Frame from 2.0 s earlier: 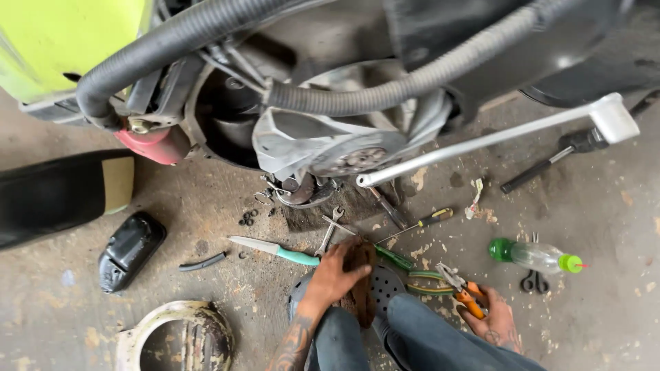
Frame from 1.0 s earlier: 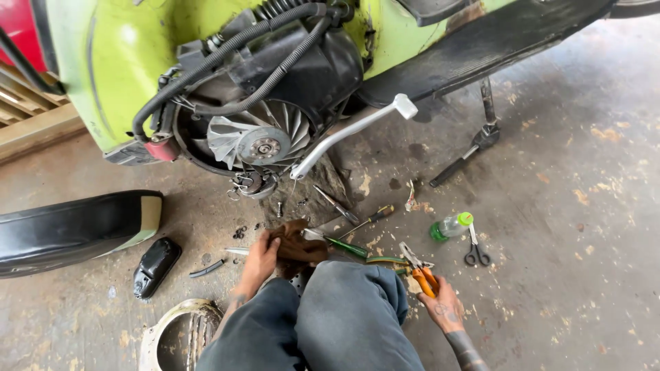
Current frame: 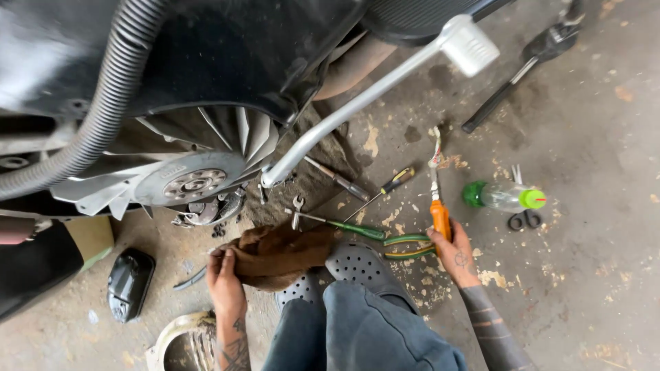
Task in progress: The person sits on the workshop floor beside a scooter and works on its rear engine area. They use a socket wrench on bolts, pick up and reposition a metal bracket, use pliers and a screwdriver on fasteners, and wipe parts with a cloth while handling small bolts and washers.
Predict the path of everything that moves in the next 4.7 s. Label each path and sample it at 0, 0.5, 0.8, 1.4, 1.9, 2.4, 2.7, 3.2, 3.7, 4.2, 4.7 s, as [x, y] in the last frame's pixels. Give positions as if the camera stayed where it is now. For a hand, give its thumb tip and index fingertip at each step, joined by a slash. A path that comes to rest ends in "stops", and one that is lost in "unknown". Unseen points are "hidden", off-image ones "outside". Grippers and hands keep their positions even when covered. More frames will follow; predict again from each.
brown cloth rag: [276, 256] [237, 275] [236, 280] [267, 302] [316, 270] [333, 271] [325, 273] [335, 285] [249, 347] [208, 318] [216, 297]
orange-handled pliers: [438, 209] [420, 229] [418, 219] [437, 217] stops
left hand: [229, 254]/[234, 248] [175, 279]/[175, 276] [158, 297]/[160, 300] [216, 313]/[227, 314] [249, 308]/[250, 279] [247, 280]/[256, 272] [253, 289]/[259, 268] [251, 306]/[264, 292] [178, 342]/[195, 331] [146, 334]/[143, 323] [248, 285]/[236, 270]
right hand: [432, 234]/[446, 219] [434, 247]/[437, 215] [431, 240]/[425, 205] [330, 274]/[321, 251] [298, 277]/[293, 251] [332, 277]/[330, 258] [326, 290]/[320, 269] [341, 279]/[337, 255] [329, 269]/[326, 272] [333, 265]/[329, 266] [336, 253]/[331, 237]

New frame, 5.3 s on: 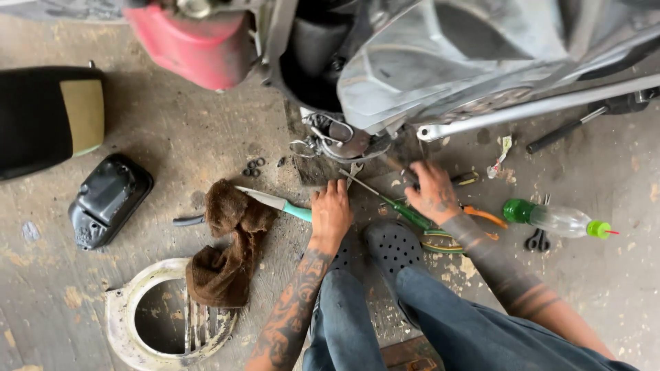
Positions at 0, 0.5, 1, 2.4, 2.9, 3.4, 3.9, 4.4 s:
dark-handled screwdriver: [404, 172] [392, 200] [387, 200] [389, 204] [406, 195] stops
yellow and black screwdriver: [459, 179] [459, 179] [459, 179] [459, 179] [459, 179] [459, 182] [449, 199] [434, 204]
small silver wrench: [353, 173] [353, 173] [353, 173] [353, 173] [353, 173] [336, 195] [327, 222] [320, 218]
teal-handled knife: [283, 205] [283, 205] [283, 205] [283, 205] [283, 205] [283, 205] [268, 194] [269, 190]
left hand: [344, 200]/[339, 186] [321, 193]/[316, 182] [259, 173]/[250, 160] [252, 179]/[247, 172] [321, 191]/[313, 180] [330, 220]/[326, 201] [320, 223]/[323, 211] [344, 216]/[342, 204]
right hand: [409, 185]/[412, 167] [408, 211]/[405, 195] [413, 212]/[406, 198] [413, 213]/[404, 200] [439, 198]/[430, 182] [449, 196]/[452, 185] [456, 204]/[456, 193] [439, 208]/[443, 204]

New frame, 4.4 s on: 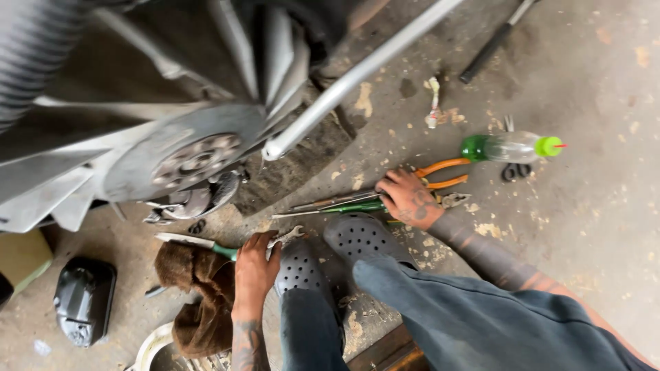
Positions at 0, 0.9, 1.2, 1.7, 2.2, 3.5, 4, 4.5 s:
silver bolt: hidden hidden hidden [275, 224] [290, 227] [290, 214] [292, 177] [299, 146]
left hand: [282, 245]/[276, 233] [254, 194]/[239, 197] [252, 189]/[242, 189] [271, 240]/[264, 225] [269, 239]/[272, 232] [278, 207]/[301, 215] [273, 187]/[292, 191] [288, 155]/[306, 153]
right hand: [381, 197]/[382, 191] [314, 179]/[312, 176] [296, 193]/[292, 188] [294, 211]/[293, 222] [307, 211]/[318, 236] [292, 231]/[284, 209] [304, 195]/[298, 183] [308, 155]/[303, 141]

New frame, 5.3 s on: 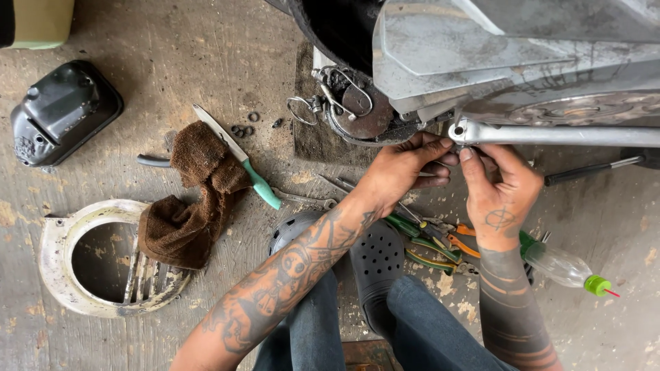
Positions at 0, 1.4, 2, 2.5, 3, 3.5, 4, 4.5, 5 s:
silver bolt: [461, 147] [469, 144] [468, 141] [465, 137] [465, 137] [465, 133] [462, 127] [462, 124] [447, 125]
left hand: [444, 144]/[450, 149] [421, 143]/[432, 149] [424, 141]/[428, 145] [421, 143]/[426, 146] [421, 147]/[427, 150] [394, 161]/[396, 157] [433, 172]/[469, 137] [421, 162]/[466, 139] [404, 167]/[459, 134]
right hand: [467, 156]/[475, 145] [497, 152]/[507, 130] [493, 141]/[495, 134] [490, 141]/[488, 134] [480, 145]/[467, 144] [488, 157]/[479, 138] [483, 169]/[483, 136] [452, 152]/[451, 134] [501, 148]/[503, 133]

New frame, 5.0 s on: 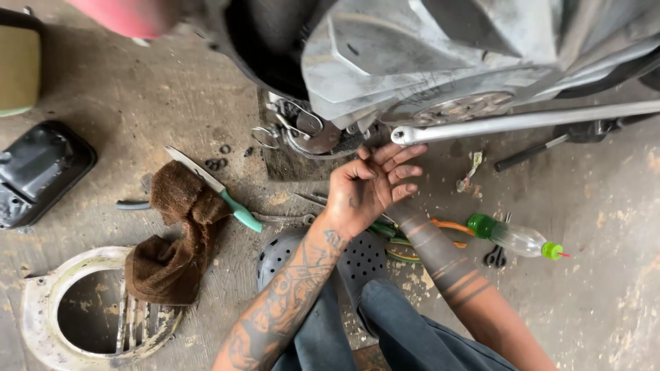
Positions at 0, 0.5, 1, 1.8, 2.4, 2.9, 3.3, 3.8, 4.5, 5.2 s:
small metal nut: hidden hidden [430, 160] [369, 133] [371, 131] [378, 129] stops
left hand: [369, 176]/[411, 142] [373, 173]/[410, 138] [361, 170]/[400, 137] [364, 169]/[392, 140] [368, 169]/[395, 139] [367, 170]/[392, 139] [367, 169]/[392, 138] [365, 153]/[393, 138] stops
right hand: [454, 147]/[452, 135] [407, 143]/[401, 129] [433, 176]/[432, 162] [379, 145]/[367, 128] [374, 139]/[371, 127] [374, 137]/[389, 129] [376, 134]/[384, 127] [376, 139]/[385, 129] [370, 131]/[387, 134] [372, 130]/[387, 136]

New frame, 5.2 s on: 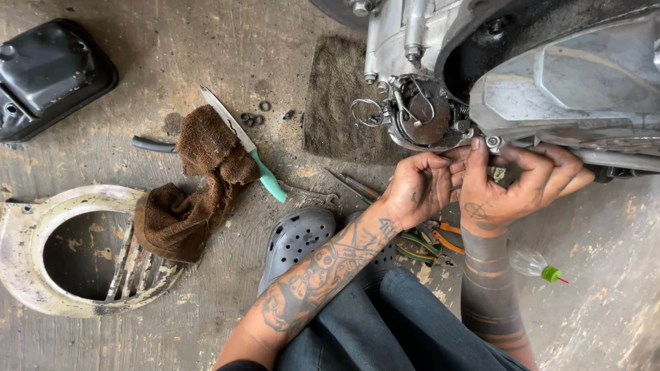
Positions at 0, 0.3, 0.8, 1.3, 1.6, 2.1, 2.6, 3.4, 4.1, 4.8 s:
left hand: [446, 159]/[485, 151] [443, 160]/[484, 150] [443, 161]/[485, 149] [441, 162]/[485, 151] [440, 163]/[484, 152] [440, 165]/[483, 150] [438, 165]/[483, 152] [445, 166]/[478, 152] [352, 169]/[354, 175] [310, 211]/[309, 185]
right hand: [484, 139]/[503, 151] [491, 145]/[498, 145] [485, 143]/[498, 156] [484, 139]/[499, 153] [481, 153]/[505, 147] [484, 142]/[501, 153] [488, 142]/[503, 157] [489, 146]/[510, 156] [426, 215]/[436, 199] [462, 234]/[470, 225]

